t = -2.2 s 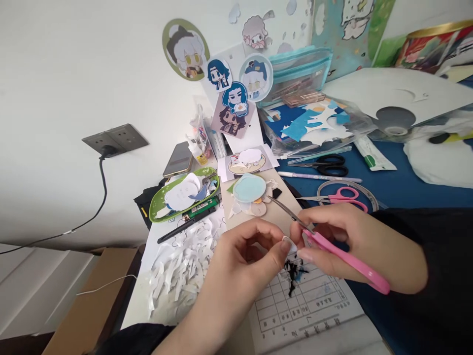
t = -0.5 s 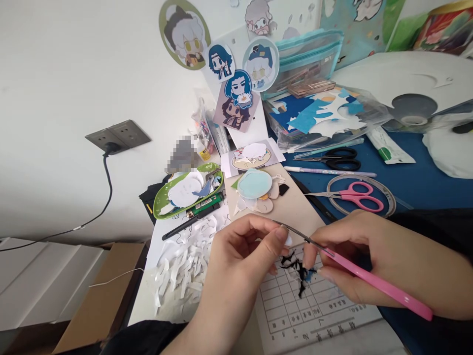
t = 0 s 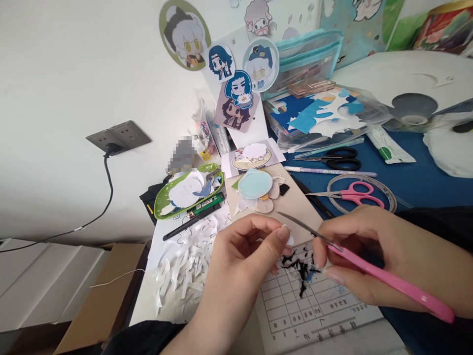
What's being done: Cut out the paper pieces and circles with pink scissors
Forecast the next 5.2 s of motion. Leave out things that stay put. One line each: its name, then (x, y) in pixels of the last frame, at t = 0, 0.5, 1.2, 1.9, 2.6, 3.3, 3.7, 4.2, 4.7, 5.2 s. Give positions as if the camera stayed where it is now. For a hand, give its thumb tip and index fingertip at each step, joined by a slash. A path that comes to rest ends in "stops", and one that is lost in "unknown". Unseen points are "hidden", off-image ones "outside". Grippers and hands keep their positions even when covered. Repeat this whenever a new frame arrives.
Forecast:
pink curved-blade scissors: (356, 260) (354, 263) (350, 264) (353, 263) (334, 242) (353, 263) (354, 269) (353, 269) (351, 267) (350, 266)
small white paper piece: (289, 237) (288, 229) (289, 237) (291, 241) (302, 241) (286, 229) (288, 233) stops
left hand: (291, 230)/(291, 244) (289, 226)/(287, 234) (288, 229)/(289, 244) (291, 233)/(288, 248) (306, 239)/(303, 251) (292, 227)/(292, 243) (293, 231)/(293, 250) (291, 232)/(292, 249) (290, 233)/(292, 254) (292, 234)/(292, 249)
right hand: (328, 281)/(324, 277) (325, 285)/(319, 277) (327, 287)/(310, 280) (331, 282)/(319, 282) (300, 261)/(311, 256) (322, 286)/(318, 278) (321, 287)/(316, 281) (322, 286)/(315, 283) (328, 280)/(313, 281) (340, 283)/(314, 280)

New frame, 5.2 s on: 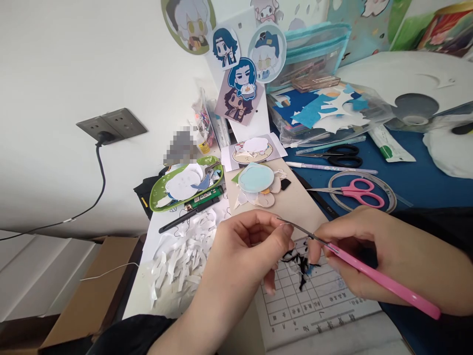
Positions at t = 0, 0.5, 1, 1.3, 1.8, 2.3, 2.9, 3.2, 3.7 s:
pink curved-blade scissors: (350, 260) (345, 255) (357, 263) (365, 274) (367, 280) (363, 279) (358, 275) (358, 274) hidden
left hand: (295, 227)/(295, 242) (296, 223)/(294, 240) (299, 226)/(297, 247) (298, 224)/(293, 246) (303, 229)/(299, 248) (302, 228)/(297, 255) (303, 229)/(298, 253) (304, 232)/(298, 257) (305, 234)/(299, 256)
right hand: (340, 276)/(314, 273) (337, 267)/(312, 267) (337, 285)/(322, 278) (328, 290)/(320, 285) (334, 299)/(322, 289) (327, 287)/(318, 288) (333, 275)/(313, 282) (337, 277)/(313, 280) unknown

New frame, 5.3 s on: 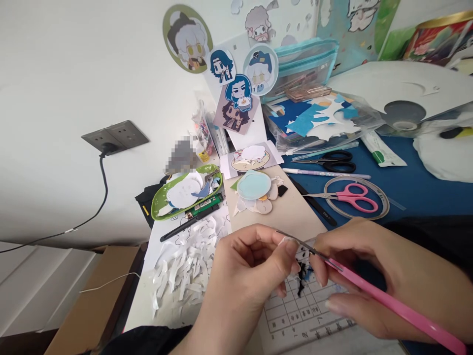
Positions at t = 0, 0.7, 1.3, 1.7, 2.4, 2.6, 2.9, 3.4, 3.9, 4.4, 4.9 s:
pink curved-blade scissors: hidden (357, 284) (351, 249) (355, 249) (362, 268) (367, 273) (368, 276) (369, 277) (369, 276) stops
small white paper piece: (283, 240) (285, 240) (303, 241) (310, 248) (294, 239) (289, 239) (289, 247) (289, 252) (289, 254) (292, 249) (289, 252)
left hand: (301, 242)/(298, 266) (301, 240)/(296, 265) (313, 246)/(315, 254) (320, 254)/(312, 259) (296, 235)/(294, 242) (290, 231)/(289, 242) (292, 236)/(289, 248) (293, 241)/(287, 252) (293, 242)/(288, 256) (296, 239)/(295, 246) (293, 238)/(290, 251)

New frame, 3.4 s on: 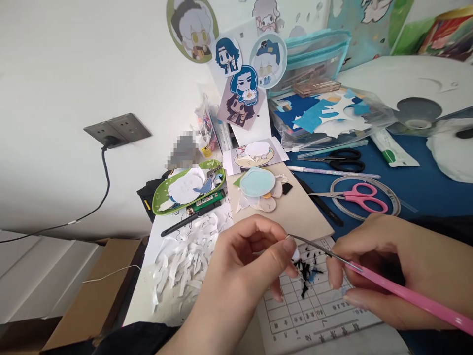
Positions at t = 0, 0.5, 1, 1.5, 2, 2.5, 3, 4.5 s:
pink curved-blade scissors: (378, 280) (378, 279) (381, 275) (378, 276) (378, 277) (378, 277) (379, 263) (385, 275)
small white paper piece: (295, 252) (295, 254) (298, 249) (295, 252) (295, 254) (295, 255) (302, 248) (304, 251)
left hand: (299, 241)/(293, 252) (300, 242)/(293, 256) (303, 238)/(301, 245) (299, 238)/(296, 251) (301, 239)/(297, 254) (303, 243)/(298, 257) (311, 243)/(303, 252) (303, 243)/(301, 259)
right hand: (354, 299)/(339, 299) (356, 300)/(340, 300) (350, 304)/(340, 291) (353, 295)/(338, 295) (353, 293)/(340, 295) (350, 292)/(343, 296) (335, 282)/(337, 272) (366, 290)/(344, 299)

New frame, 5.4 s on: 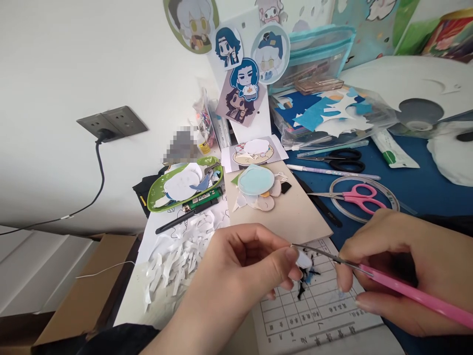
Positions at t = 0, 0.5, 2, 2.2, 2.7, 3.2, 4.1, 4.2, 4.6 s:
pink curved-blade scissors: (384, 280) (384, 280) (375, 270) (381, 270) (377, 285) (376, 293) (372, 295) stops
small white paper piece: (303, 258) (304, 261) (307, 249) (295, 244) stops
left hand: (301, 251)/(297, 272) (304, 255)/(300, 274) (321, 251)/(315, 261) (314, 246)/(308, 261) (305, 244)/(304, 255) (307, 244)/(305, 264) (307, 241)/(305, 260) (306, 241)/(303, 260) (303, 241)/(302, 262)
right hand: (365, 298)/(345, 303) (366, 291)/(348, 305) (339, 304)/(344, 288) (357, 292)/(350, 293) (349, 306)/(339, 306) (347, 316)/(339, 313) (336, 316)/(330, 303) (336, 314)/(331, 305) (339, 306)/(338, 313)

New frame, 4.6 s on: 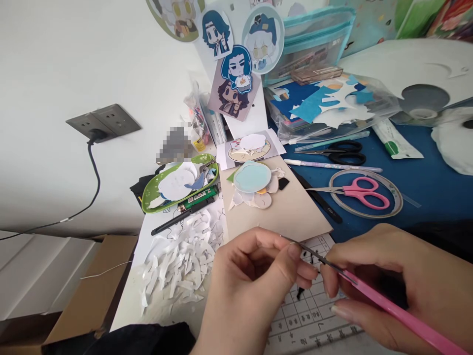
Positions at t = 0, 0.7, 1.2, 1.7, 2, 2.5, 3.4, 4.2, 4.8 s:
pink curved-blade scissors: (372, 293) (374, 281) (372, 289) (374, 291) (374, 291) (372, 283) (375, 263) (378, 291) (385, 267)
left hand: (301, 241)/(299, 264) (305, 242)/(302, 257) (308, 244)/(306, 265) (308, 245)/(305, 262) (307, 245)/(304, 266) (309, 246)/(309, 265) (314, 250)/(310, 267) (312, 250)/(309, 255) (307, 241)/(309, 251)
right hand: (340, 307)/(339, 313) (336, 313)/(330, 286) (341, 327)/(336, 306) (343, 329)/(340, 312) (339, 323)/(340, 310) (335, 315)/(340, 296) (342, 274)/(314, 250) (338, 286)/(306, 247) (333, 279)/(311, 257)

